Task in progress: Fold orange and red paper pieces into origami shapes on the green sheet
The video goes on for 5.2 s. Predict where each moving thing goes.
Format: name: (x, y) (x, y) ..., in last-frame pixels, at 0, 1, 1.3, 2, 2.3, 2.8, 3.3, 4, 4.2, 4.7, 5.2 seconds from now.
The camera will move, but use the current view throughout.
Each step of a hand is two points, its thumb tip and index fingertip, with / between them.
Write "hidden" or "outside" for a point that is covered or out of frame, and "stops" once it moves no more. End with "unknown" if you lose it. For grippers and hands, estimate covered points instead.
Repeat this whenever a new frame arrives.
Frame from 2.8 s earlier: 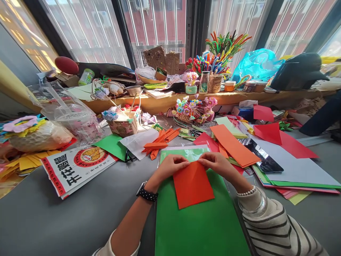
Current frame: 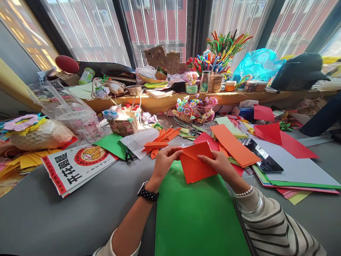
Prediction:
creased orange origami paper: (197, 162) (198, 148) (192, 141) (195, 139) (193, 142) (193, 142) (198, 154) (197, 178) (196, 181) (193, 178) (195, 181)
left hand: (182, 151)/(183, 149) (185, 155)/(184, 154) (181, 151)/(181, 149) (177, 148)/(178, 148) (180, 150)/(179, 149) (181, 152)/(180, 151) (189, 160)/(190, 159) (191, 165)/(187, 167) (191, 163)/(191, 165) (189, 161)/(189, 163) (190, 163)/(190, 165)
right hand: (199, 157)/(198, 157) (205, 150)/(203, 152) (206, 149)/(203, 151) (205, 150)/(205, 152) (204, 152)/(205, 154) (203, 152)/(205, 154) (202, 155)/(198, 154) (197, 162)/(196, 163) (195, 164)/(196, 166) (200, 158)/(198, 160) (197, 159)/(196, 161)

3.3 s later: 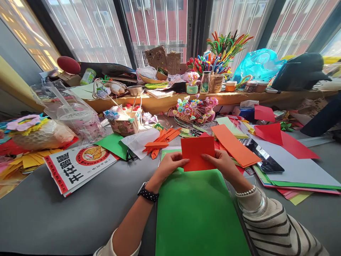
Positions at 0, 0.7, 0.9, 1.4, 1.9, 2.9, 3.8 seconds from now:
creased orange origami paper: (198, 154) (197, 178) (197, 181) (193, 178) (195, 181) (199, 172) (193, 172)
left hand: (190, 160)/(190, 159) (191, 165)/(188, 167) (191, 163)/(191, 165) (189, 161)/(189, 163) (191, 163)/(191, 165) (184, 153)/(184, 151) (187, 156)/(187, 159)
right hand: (202, 156)/(198, 154) (197, 162)/(196, 163) (196, 164)/(196, 166) (201, 158)/(199, 160) (198, 159)/(196, 161) (203, 153)/(201, 156) (204, 153)/(202, 155)

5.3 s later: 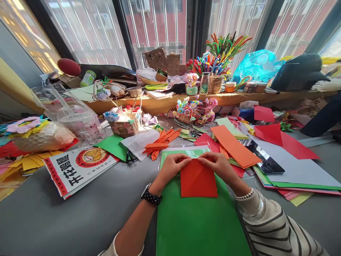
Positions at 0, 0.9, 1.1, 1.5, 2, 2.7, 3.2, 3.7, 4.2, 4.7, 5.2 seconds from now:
creased orange origami paper: (198, 178) (197, 172) (202, 164) (197, 173) (194, 173) (199, 168) (195, 171) (187, 154) (192, 153) (194, 157) (194, 158)
left hand: (190, 159)/(192, 160) (185, 155)/(186, 157) (175, 147)/(177, 148) (188, 156)/(189, 158) (186, 155)/(187, 156) (178, 149)/(179, 150) (185, 155)/(187, 155) (172, 146)/(173, 146) (199, 174)/(187, 141) (201, 175)/(188, 141) (195, 168)/(185, 140)
right hand: (200, 158)/(198, 161) (203, 154)/(201, 156) (209, 149)/(207, 150) (203, 155)/(200, 158) (202, 157)/(200, 160) (205, 153)/(203, 156) (204, 153)/(201, 156) (202, 157)/(198, 158) (200, 159)/(199, 161) (200, 165)/(198, 164) (203, 155)/(200, 158)

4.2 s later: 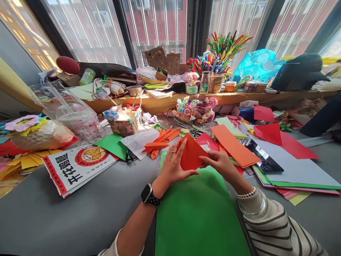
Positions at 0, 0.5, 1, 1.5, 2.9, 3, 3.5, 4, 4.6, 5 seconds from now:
creased orange origami paper: (192, 153) (194, 156) (193, 157) (192, 150) (192, 157) (192, 157) (194, 172) (193, 189) (193, 185) (194, 182)
left hand: (198, 174)/(187, 140) (200, 175)/(188, 141) (194, 167)/(185, 140) (165, 146)/(178, 140) (181, 152)/(181, 150) (181, 152)/(181, 151) (189, 160)/(189, 159) (194, 168)/(190, 176) (192, 164)/(192, 168) (188, 161)/(189, 165)
right hand: (200, 159)/(198, 160) (199, 165)/(197, 164) (203, 155)/(200, 158) (216, 145)/(213, 147) (207, 150)/(205, 155) (208, 149)/(206, 155) (206, 151)/(202, 154) (195, 164)/(194, 169) (196, 162)/(195, 167) (198, 161)/(196, 165)

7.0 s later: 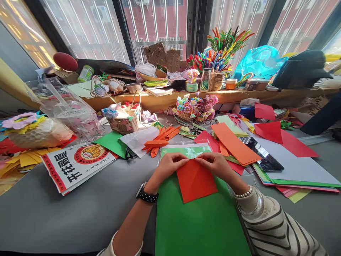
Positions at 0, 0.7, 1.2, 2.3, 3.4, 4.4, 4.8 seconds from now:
creased orange origami paper: (196, 181) (198, 177) (197, 174) (193, 173) (194, 171) (194, 159) (195, 156)
left hand: (189, 160)/(190, 163) (189, 159)/(192, 160) (187, 158)/(190, 161) (185, 156)/(187, 159) (185, 155)/(186, 157) (199, 177)/(191, 144) (200, 175)/(193, 145)
right hand: (197, 159)/(195, 163) (200, 156)/(197, 160) (209, 146)/(205, 147) (208, 148)/(205, 150) (204, 151)/(202, 153) (201, 155)/(195, 157) (201, 164)/(193, 158)

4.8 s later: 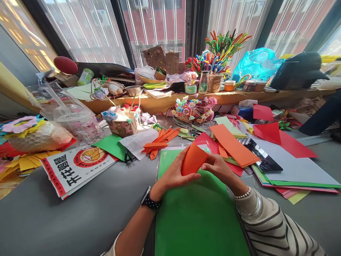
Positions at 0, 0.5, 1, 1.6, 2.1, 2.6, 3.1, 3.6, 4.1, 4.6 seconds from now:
creased orange origami paper: (194, 159) (190, 151) (194, 157) (197, 158) (194, 151) (194, 152) (196, 152) (196, 153) (197, 153) (196, 188)
left hand: (199, 177)/(192, 147) (177, 152)/(179, 142) (191, 165)/(190, 148) (183, 155)/(180, 134) (183, 150)/(186, 148) (189, 152)/(193, 148) (192, 155)/(195, 151) (192, 155)/(196, 151) (193, 155)/(197, 150) (190, 163)/(190, 169)
right hand: (200, 166)/(192, 160) (209, 147)/(210, 155) (198, 145)/(199, 139) (200, 146)/(197, 144) (197, 148)/(194, 146) (197, 150)/(194, 148) (200, 152)/(194, 150) (199, 152)/(194, 151) (200, 151)/(195, 149) (195, 161)/(194, 166)

